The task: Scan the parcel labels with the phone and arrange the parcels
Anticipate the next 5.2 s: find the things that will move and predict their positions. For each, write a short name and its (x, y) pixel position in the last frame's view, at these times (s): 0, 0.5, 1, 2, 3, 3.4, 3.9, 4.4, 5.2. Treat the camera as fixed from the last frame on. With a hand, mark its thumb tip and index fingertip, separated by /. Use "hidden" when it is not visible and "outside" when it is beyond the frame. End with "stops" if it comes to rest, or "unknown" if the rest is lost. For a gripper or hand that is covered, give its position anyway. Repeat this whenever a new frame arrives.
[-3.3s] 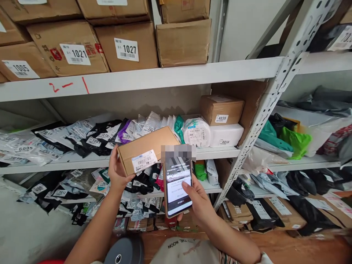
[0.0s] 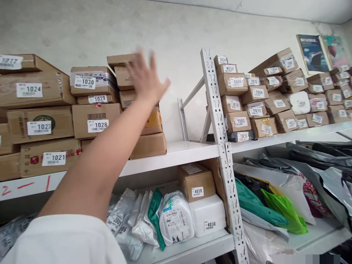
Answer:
left hand: (167, 82)/(154, 72) (174, 127)/(172, 121) (178, 132)/(175, 127) outside outside outside outside outside outside

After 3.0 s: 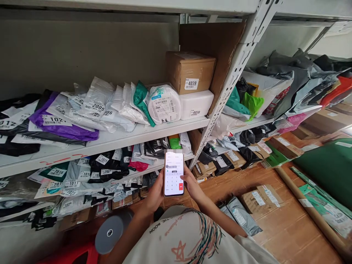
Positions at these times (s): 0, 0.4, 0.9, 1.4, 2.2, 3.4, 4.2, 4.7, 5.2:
smartphone: (174, 173) (176, 171) (176, 170) (176, 169) (177, 167) (178, 168) (176, 168) (186, 165) (189, 170)
left hand: (163, 172)/(170, 164) (166, 171)/(172, 163) (170, 188)/(170, 161) (169, 184)/(171, 160) (171, 185)/(172, 159) (172, 185)/(171, 159) (169, 174)/(171, 160) (178, 179)/(182, 165) (133, 128)/(126, 115)
right hand: (181, 177)/(176, 167) (177, 178)/(176, 165) (183, 177)/(177, 163) (184, 176)/(177, 161) (183, 182)/(178, 161) (186, 178)/(179, 162) (181, 172)/(177, 162) (202, 168)/(179, 156) (202, 164)/(190, 160)

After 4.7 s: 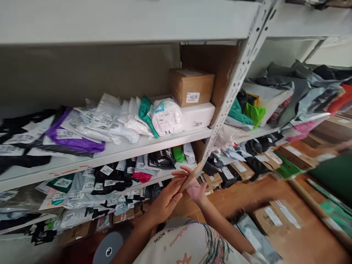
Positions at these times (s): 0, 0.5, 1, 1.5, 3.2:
smartphone: (190, 178) (193, 183) (196, 186) (165, 182) (152, 151)
left hand: (182, 193)/(186, 178) (139, 141)/(133, 129) (137, 125)/(126, 111) (129, 122)/(131, 113) (142, 126)/(142, 119)
right hand: (207, 183)/(183, 168) (207, 177)/(194, 173) (212, 179)/(199, 178) (184, 177)/(167, 174) (167, 154)/(152, 145)

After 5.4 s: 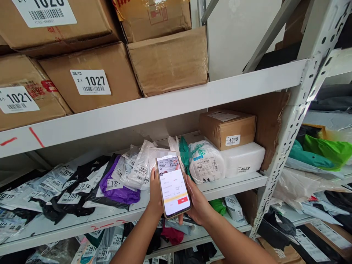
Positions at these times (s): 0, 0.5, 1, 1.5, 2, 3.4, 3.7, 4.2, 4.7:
smartphone: (173, 185) (174, 190) (186, 193) (204, 193) (206, 192) (227, 198) (223, 197) (228, 200) (222, 201)
white plastic mailer bag with blue-marked label: (172, 144) (172, 144) (172, 144) (172, 144) (172, 144) (173, 158) (173, 156) (173, 154) (172, 157)
right hand: (184, 174)/(170, 170) (184, 211)/(176, 173) (190, 218)/(190, 175) (206, 215)/(213, 177) (210, 217)/(214, 176) (230, 221)/(236, 183) (228, 219)/(232, 184) (234, 214)/(235, 188) (227, 215)/(230, 189)

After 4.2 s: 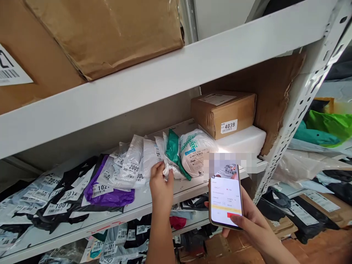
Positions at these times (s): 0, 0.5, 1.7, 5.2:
smartphone: (225, 194) (219, 196) (214, 203) (165, 190)
right hand: (231, 213)/(233, 179) (224, 215)/(227, 180) (229, 238)/(219, 181) (166, 218)/(170, 169)

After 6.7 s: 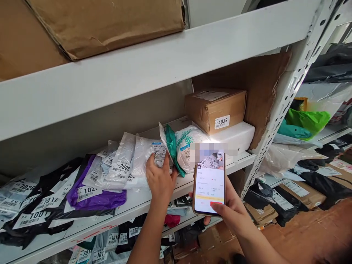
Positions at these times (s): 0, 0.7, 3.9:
smartphone: (210, 182) (204, 186) (184, 189)
white plastic mailer bag with blue-marked label: (156, 153) (153, 155) (139, 165)
right hand: (212, 203)/(219, 168) (205, 205)/(211, 170) (192, 226)/(188, 174)

